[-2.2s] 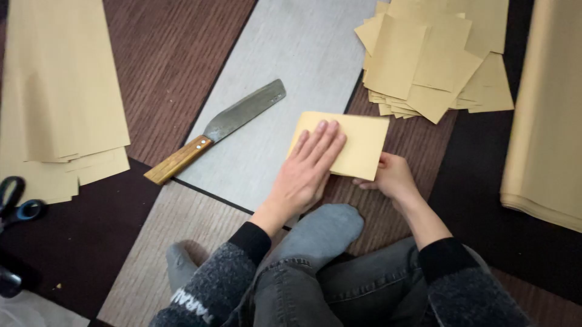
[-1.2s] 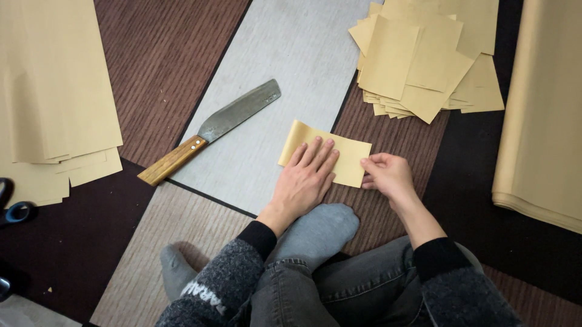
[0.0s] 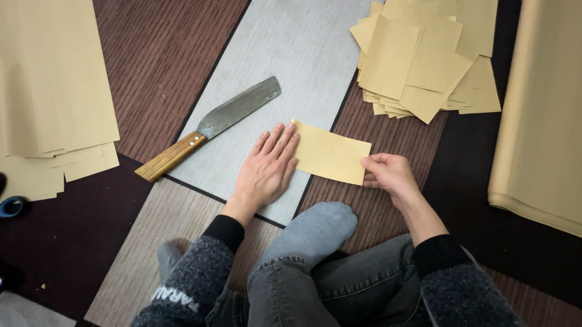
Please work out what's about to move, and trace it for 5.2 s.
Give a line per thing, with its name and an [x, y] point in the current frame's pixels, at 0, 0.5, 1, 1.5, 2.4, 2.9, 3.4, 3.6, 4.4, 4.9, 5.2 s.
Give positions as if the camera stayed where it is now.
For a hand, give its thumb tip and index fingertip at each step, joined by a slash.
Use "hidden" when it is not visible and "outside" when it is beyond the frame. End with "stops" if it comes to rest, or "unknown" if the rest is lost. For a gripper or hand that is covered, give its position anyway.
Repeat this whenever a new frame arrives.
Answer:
small folded yellow paper: [327, 153] [327, 153] [328, 152] [328, 152] [340, 158] [350, 162] [355, 163] stops
left hand: [296, 160]/[299, 132] [296, 159]/[299, 132] [296, 159]/[298, 132] [296, 159]/[299, 132] [311, 164]/[311, 137] [329, 173]/[326, 142] [327, 174]/[323, 139] [325, 176]/[324, 143] [315, 204]/[315, 173] stops
right hand: [364, 160]/[365, 163] [365, 160]/[367, 162] [365, 161]/[367, 163] [365, 160]/[367, 162] [377, 165]/[382, 167] [357, 154]/[355, 138] [333, 160]/[323, 141] [330, 162]/[324, 142] [327, 168]/[325, 140] [323, 174]/[312, 158] [326, 165]/[315, 148]

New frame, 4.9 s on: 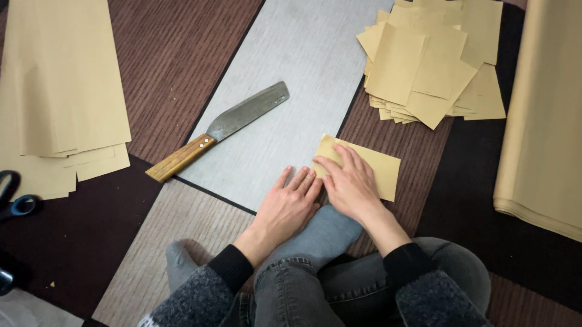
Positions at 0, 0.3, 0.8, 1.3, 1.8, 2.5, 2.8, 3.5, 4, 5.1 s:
small folded yellow paper: [360, 166] [360, 167] [360, 167] [361, 167] [361, 167] [353, 166] [351, 174] [349, 160] [344, 173] [373, 166]
left hand: [317, 206]/[319, 178] [317, 205]/[319, 178] [317, 205]/[320, 178] [321, 169]/[323, 153] [313, 180]/[319, 168] [305, 198]/[307, 190] [310, 179]/[305, 163] [309, 137]/[311, 141] [303, 139]/[302, 144] [225, 138]/[216, 120]
right hand: [327, 178]/[317, 161] [330, 169]/[319, 152] [333, 156]/[326, 137] [338, 163]/[326, 142] [338, 160]/[326, 142] [351, 163]/[363, 131] [345, 180]/[367, 142] [358, 181]/[357, 175] [349, 189]/[354, 190] [378, 175]/[375, 177]

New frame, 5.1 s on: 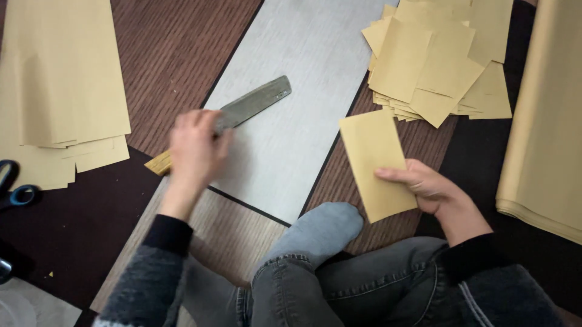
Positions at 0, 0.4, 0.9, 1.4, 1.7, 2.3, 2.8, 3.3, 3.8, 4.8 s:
small folded yellow paper: [377, 165] [401, 154] [370, 160] [361, 159] [369, 178] [367, 162] [394, 152] stops
knife with wooden handle: [229, 118] [226, 123] [278, 117] [385, 109] [383, 101] [325, 113] [291, 125] [274, 153] stops
left hand: [229, 135]/[219, 116] [212, 153]/[201, 120] [294, 152]/[283, 157] [398, 150]/[367, 156] [384, 145]/[374, 144] [343, 149]/[333, 152] [288, 154]/[277, 147] [260, 177]/[250, 156] [261, 176]/[255, 154] [261, 174]/[254, 152]
right hand: [382, 174]/[379, 177] [399, 163]/[392, 162] [365, 173]/[372, 174] [368, 174]/[374, 194] [382, 147]/[375, 121] [376, 175]/[370, 176] [401, 163]/[397, 166] [407, 163]/[401, 164] stops

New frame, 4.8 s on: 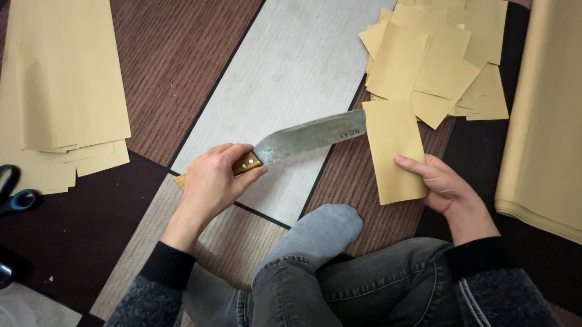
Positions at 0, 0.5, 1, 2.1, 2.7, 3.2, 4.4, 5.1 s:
small folded yellow paper: [394, 151] [392, 153] [359, 163] [365, 164] [376, 162] [365, 169] [365, 170] [359, 178]
knife with wooden handle: [273, 149] [273, 148] [312, 147] [298, 150] [274, 143] [318, 148] [294, 144] [312, 147]
left hand: [258, 173]/[251, 152] [259, 172]/[252, 151] [296, 170]/[291, 148] [279, 172]/[275, 151] [254, 164]/[248, 141] [306, 168]/[303, 145] [276, 165]/[274, 141] [300, 171]/[299, 145]
right hand: [402, 161]/[398, 163] [399, 163]/[396, 164] [364, 175]/[370, 177] [370, 175]/[376, 176] [383, 173]/[387, 174] [370, 181]/[376, 180] [371, 183]/[378, 182] [366, 190]/[375, 191]

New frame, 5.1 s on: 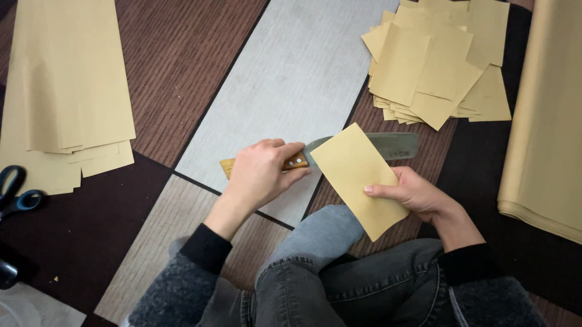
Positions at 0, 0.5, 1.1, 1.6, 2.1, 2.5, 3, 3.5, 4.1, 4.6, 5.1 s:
small folded yellow paper: [360, 181] [364, 180] [361, 187] [363, 177] [361, 163] [359, 144] [388, 118] [427, 74] stops
knife with wooden handle: [315, 149] [288, 151] [299, 150] [245, 126] [235, 132] stops
long yellow paper strip: [91, 71] [91, 71] [91, 71] [91, 71] [91, 71] [91, 71] [91, 71] [91, 71] [91, 71] [105, 53] [179, 56]
left hand: [302, 173]/[301, 148] [270, 173]/[267, 148] [278, 171]/[277, 146] [239, 152]/[227, 134] [306, 173]/[293, 151] [335, 161]/[332, 162] [327, 154]/[325, 143] [286, 155]/[287, 146] [127, 139]/[110, 107] [138, 140]/[133, 145] [273, 138]/[262, 140]
right hand: [367, 193]/[376, 193] [372, 194]/[380, 194] [368, 201]/[378, 199] [369, 193]/[377, 192] [365, 178]/[367, 181] [369, 171]/[366, 169] [401, 155]/[402, 148] [449, 118]/[478, 105] [346, 161]/[349, 137] [348, 163]/[350, 144] [337, 161]/[331, 146]

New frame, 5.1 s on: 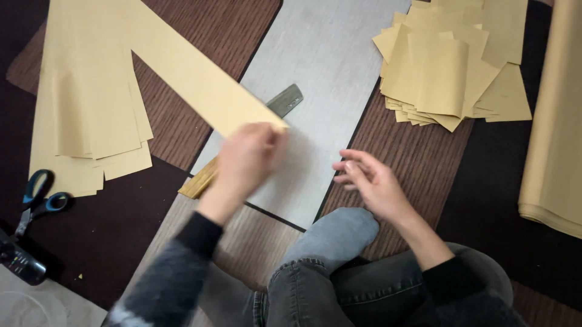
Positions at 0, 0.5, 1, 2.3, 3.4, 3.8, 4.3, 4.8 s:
long yellow paper strip: [186, 68] [241, 98] [310, 144] [338, 161] [338, 161] [339, 161] [339, 161] [344, 164]
left hand: [282, 142]/[271, 145] [337, 155]/[339, 155] [290, 139]/[302, 138] [350, 192]/[351, 156] [343, 177]/[348, 156] stops
right hand: [347, 164]/[341, 149] [387, 157]/[379, 159] [466, 188]/[452, 194] [416, 170]/[412, 168] [409, 175]/[411, 177] [410, 175]/[412, 178] [409, 176]/[411, 179] [416, 176]/[419, 178]

